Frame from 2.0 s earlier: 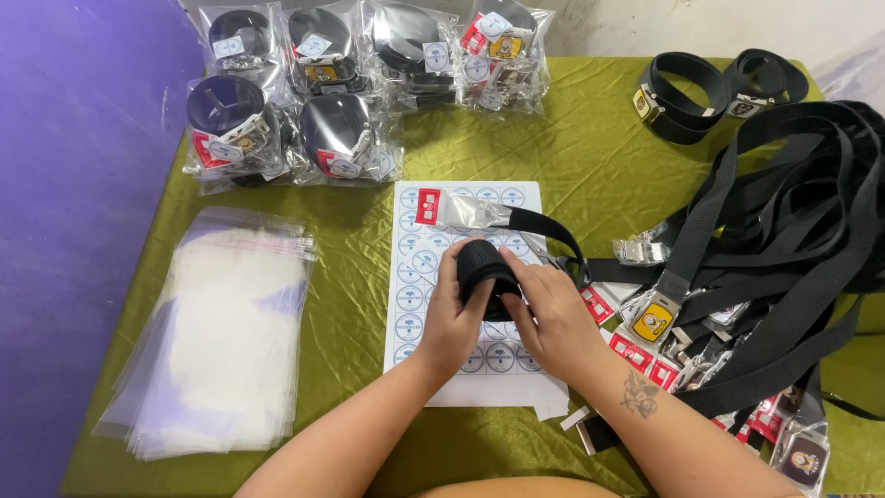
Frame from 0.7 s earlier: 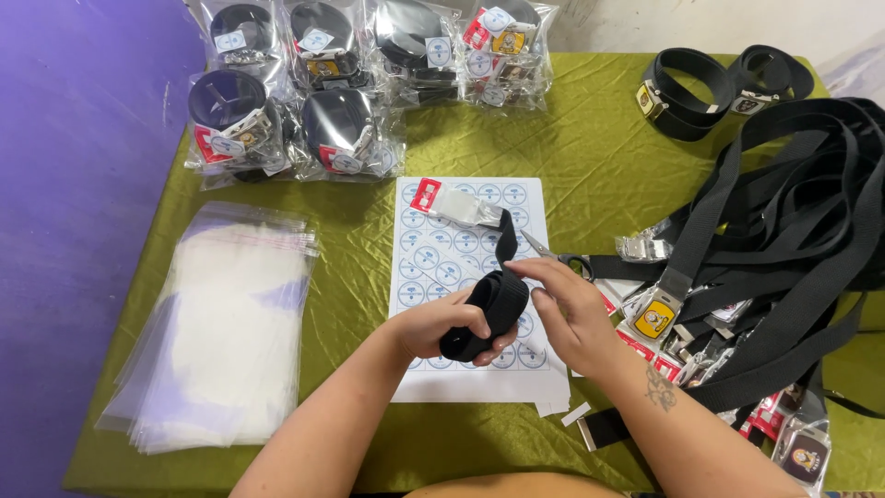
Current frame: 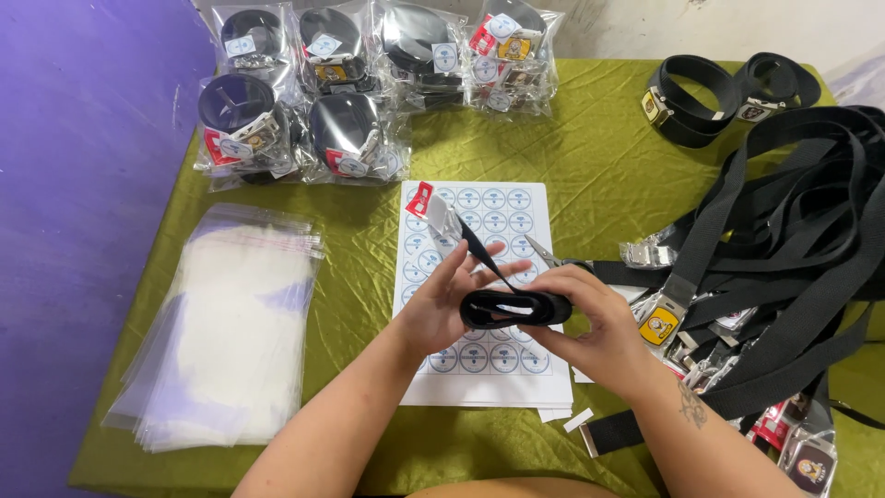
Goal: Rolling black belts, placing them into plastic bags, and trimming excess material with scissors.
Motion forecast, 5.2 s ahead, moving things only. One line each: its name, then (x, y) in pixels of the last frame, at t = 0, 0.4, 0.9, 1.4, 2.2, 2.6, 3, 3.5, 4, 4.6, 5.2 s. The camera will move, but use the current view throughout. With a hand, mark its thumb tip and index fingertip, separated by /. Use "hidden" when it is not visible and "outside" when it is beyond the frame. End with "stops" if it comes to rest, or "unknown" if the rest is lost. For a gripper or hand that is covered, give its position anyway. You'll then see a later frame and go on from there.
black belt with yellow buckle and red tag: (512, 306) (551, 251) (536, 279) (531, 274) (497, 261) (533, 265) (508, 268) (496, 264) (502, 256) (505, 258) (518, 250)
left hand: (460, 244)/(504, 249) (432, 236)/(431, 212) (541, 324)/(542, 262) (521, 283)/(512, 254) (499, 273)/(490, 241) (509, 321)/(499, 241) (449, 277)/(472, 245) (443, 251)/(437, 222) (468, 237)/(471, 237) (483, 258)/(478, 237) (508, 276)/(497, 239)
right hand: (524, 324)/(526, 289) (573, 259)/(585, 240) (577, 269)/(543, 267) (549, 280)/(558, 269) (505, 310)/(530, 234) (551, 264)/(561, 235) (518, 291)/(533, 261) (510, 284)/(514, 247) (520, 279)/(522, 261) (532, 281)/(523, 265) (517, 283)/(526, 263)

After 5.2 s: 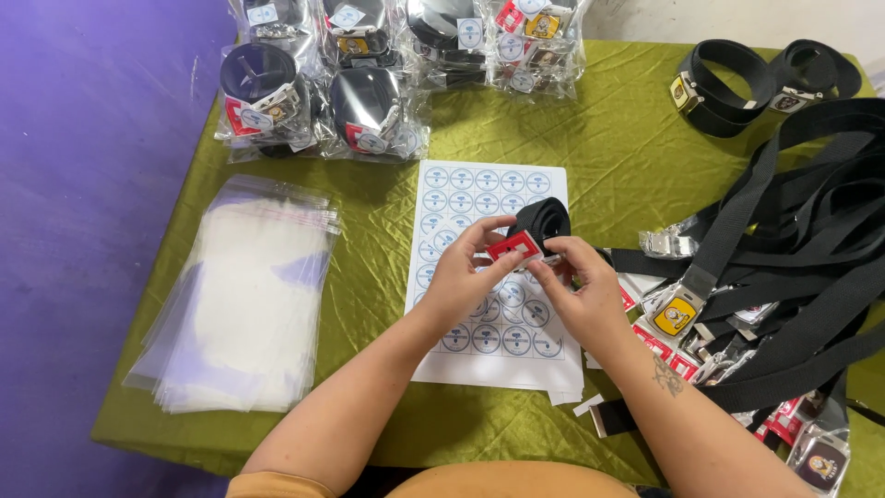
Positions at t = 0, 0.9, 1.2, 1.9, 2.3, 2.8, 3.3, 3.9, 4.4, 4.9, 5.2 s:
black belt with yellow buckle and red tag: (535, 231) (593, 212) (590, 211) (588, 213) (536, 236) (580, 218) (564, 225) (548, 242) (571, 242) (551, 330) (535, 337)
clear plastic bag: hidden (261, 256) (269, 245) (421, 244) (413, 242) (418, 243) (418, 244) (421, 245) (434, 230) (435, 231) (445, 232)
left hand: (524, 257)/(515, 219) (311, 251)/(305, 251) (322, 250)/(316, 250) (473, 298)/(466, 281) (513, 259)/(509, 242) (509, 289)/(481, 269) (449, 261)/(450, 260) (453, 264)/(443, 251) (477, 271)/(474, 268) (462, 268)/(458, 262) (474, 283)/(467, 252)
right hand: (532, 264)/(542, 245) (579, 232)/(595, 217) (579, 233)/(593, 218) (577, 233)/(592, 219) (536, 273)/(542, 249) (573, 236)/(582, 239) (555, 254)/(570, 244) (547, 271)/(554, 263) (584, 277)/(586, 271) (586, 342)/(608, 349) (568, 357)/(599, 353)

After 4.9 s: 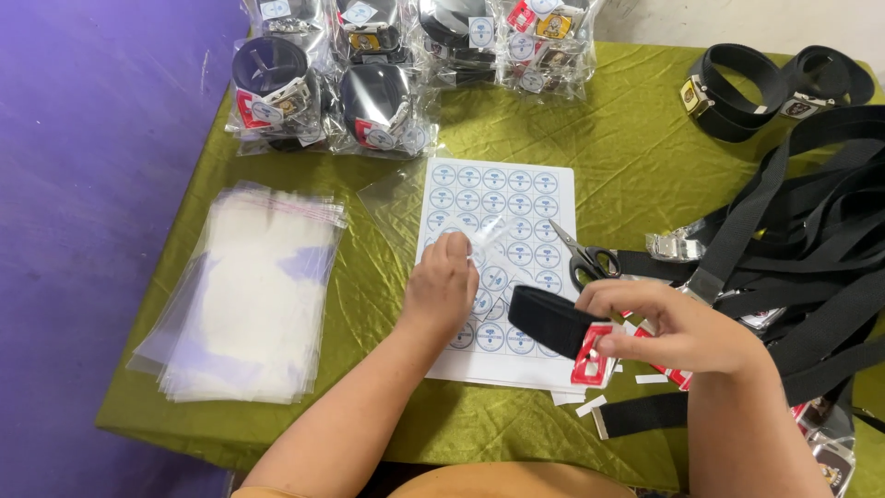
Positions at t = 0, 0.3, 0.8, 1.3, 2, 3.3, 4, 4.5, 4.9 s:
black belt with yellow buckle and red tag: (559, 328) (542, 335) (516, 293) (523, 285) (538, 248) (528, 249) (509, 252) (496, 256) (511, 244)
clear plastic bag: (442, 228) (453, 229) (474, 223) (484, 226) (502, 219) (498, 228) (482, 231) (472, 221) (488, 230)
left hand: (469, 266)/(465, 259) (480, 280)/(475, 250) (480, 277)/(493, 237) (502, 267)/(514, 245) (520, 285)/(544, 255) (505, 253)/(509, 237) (515, 261)/(509, 231) (491, 251)/(485, 221) (530, 270)/(523, 250)
right hand: (594, 340)/(616, 349) (575, 355)/(606, 353) (533, 331)/(540, 320) (532, 318)/(539, 308) (529, 273)/(537, 272) (522, 282)/(533, 268) (526, 300)/(523, 284) (523, 296)/(517, 284) (525, 281)/(528, 266)

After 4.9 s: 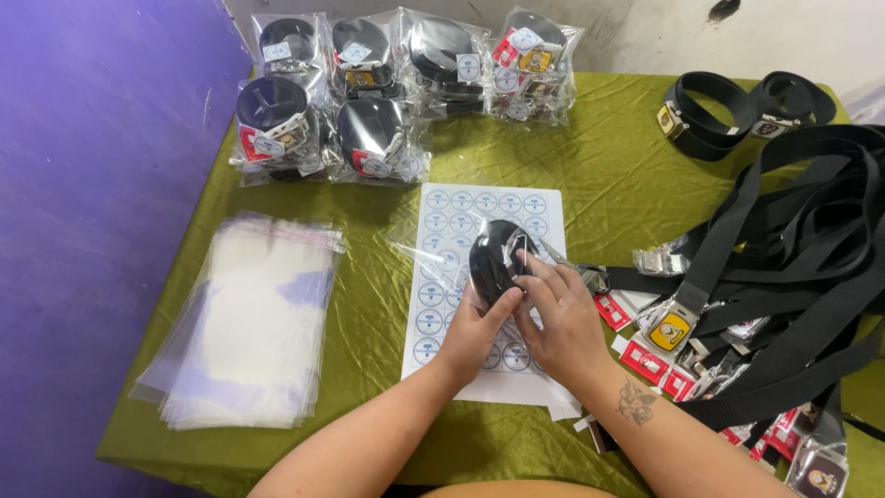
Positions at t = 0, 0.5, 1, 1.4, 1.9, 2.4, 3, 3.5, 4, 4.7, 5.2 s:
black belt with yellow buckle and red tag: (502, 263) (490, 278) (494, 273) (487, 271) (502, 263) (504, 264) (510, 265) (505, 253) (513, 248) (506, 257) (464, 299)
clear plastic bag: (480, 250) (470, 261) (478, 256) (476, 260) (494, 259) (499, 257) (505, 260) (505, 255) (514, 261) (510, 269) (489, 309)
left hand: (520, 287)/(514, 269) (456, 252)/(493, 242) (453, 269)/(468, 253) (445, 265)/(462, 252) (499, 274)/(496, 254) (526, 286)/(503, 257) (523, 296)/(519, 270) (505, 289)/(500, 263) (523, 300)/(518, 275) (427, 242)/(433, 224) (443, 252)/(437, 242)
right hand: (516, 298)/(518, 283) (495, 314)/(505, 302) (496, 320)/(498, 277) (501, 309)/(473, 288) (510, 314)/(499, 284) (514, 302)/(506, 259) (519, 300)/(512, 266) (509, 302)/(502, 277) (518, 300)/(510, 269) (518, 302)/(506, 278) (483, 337)/(467, 316)

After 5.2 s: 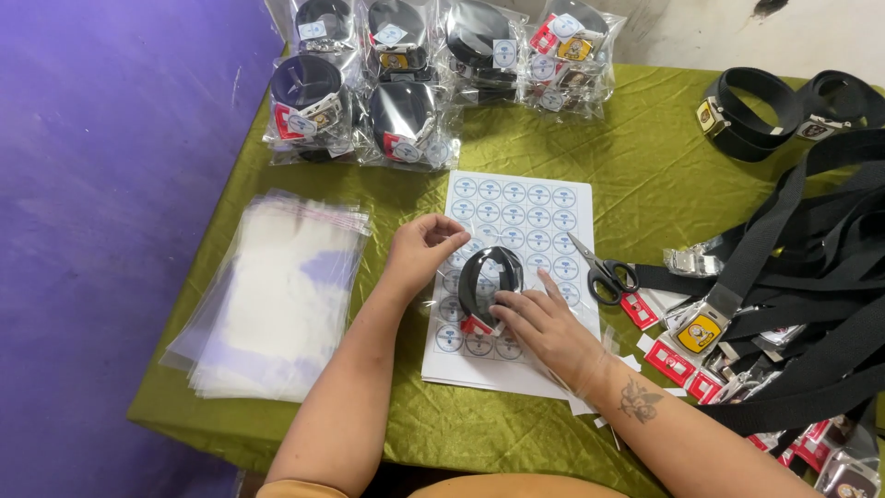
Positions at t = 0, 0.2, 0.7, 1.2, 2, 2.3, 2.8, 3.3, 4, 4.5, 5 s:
black belt with yellow buckle and red tag: (489, 288) (489, 288) (518, 255) (537, 241) (537, 251) (531, 250) (478, 215) (499, 207) stops
clear plastic bag: (513, 300) (514, 301) (538, 283) (552, 268) (555, 285) (549, 274) (511, 243) (543, 222) (550, 219) stops
black-handled scissors: (599, 270) (599, 270) (599, 270) (599, 270) (599, 270) (599, 270) (599, 270) (599, 270) (603, 273) (644, 344) (629, 280)
paper strip with two round blue logos: hidden hidden hidden hidden hidden hidden hidden (502, 278) (506, 278) (509, 297) (524, 293)
left hand: (470, 240)/(464, 231) (461, 226)/(462, 232) (398, 199)/(417, 187) (536, 277)/(527, 245) (503, 269)/(524, 258) (499, 262)/(520, 259) (463, 227)/(470, 232) (464, 231)/(435, 187) (515, 322)/(488, 295) (483, 296)/(478, 302) (523, 299)/(533, 297)
right hand: (506, 328)/(491, 306) (508, 326)/(490, 308) (528, 303)/(515, 279) (545, 286)/(538, 263) (533, 288)/(535, 258) (529, 288)/(534, 253) (555, 276)/(546, 246) (628, 243)/(621, 210) (597, 285)/(627, 287) (659, 367)/(664, 364) (576, 293)/(593, 273)

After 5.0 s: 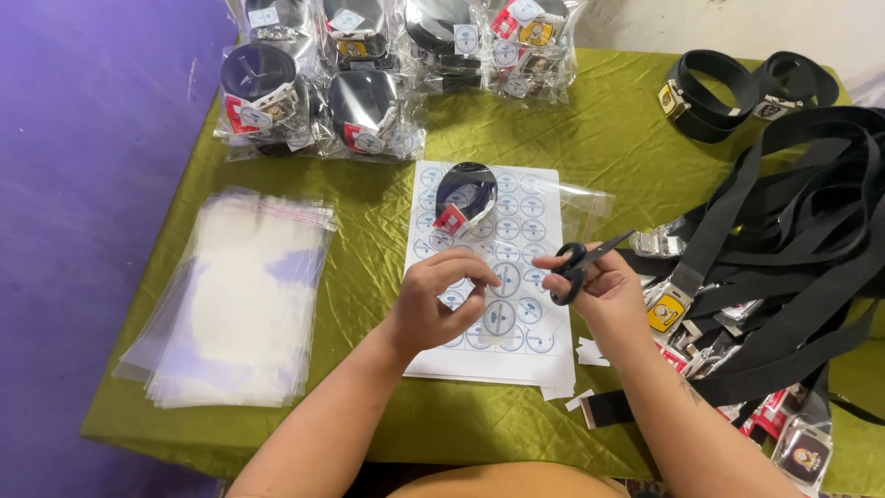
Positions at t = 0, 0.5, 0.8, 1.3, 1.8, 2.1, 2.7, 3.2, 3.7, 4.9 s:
black-handled scissors: (582, 263) (582, 259) (557, 267) (502, 295) (499, 287) stops
paper strip with two round blue logos: (487, 281) (513, 286) (494, 246) (482, 244) (492, 259) stops
left hand: (488, 287)/(497, 284) (512, 306)/(512, 254) (489, 258)/(483, 262) (474, 257)/(456, 259) (485, 273)/(475, 273) (486, 275)/(475, 274) (487, 276)/(474, 278) (488, 277)/(473, 279) (487, 275)/(474, 276) (484, 273)/(468, 272)
right hand: (541, 278)/(558, 257) (542, 279)/(561, 265) (528, 293)/(541, 280) (515, 338)/(494, 335) (511, 324)/(492, 330) (511, 324)/(493, 330) (512, 326)/(494, 329) (512, 326)/(494, 329) (510, 329)/(495, 330) (498, 329)/(504, 338)

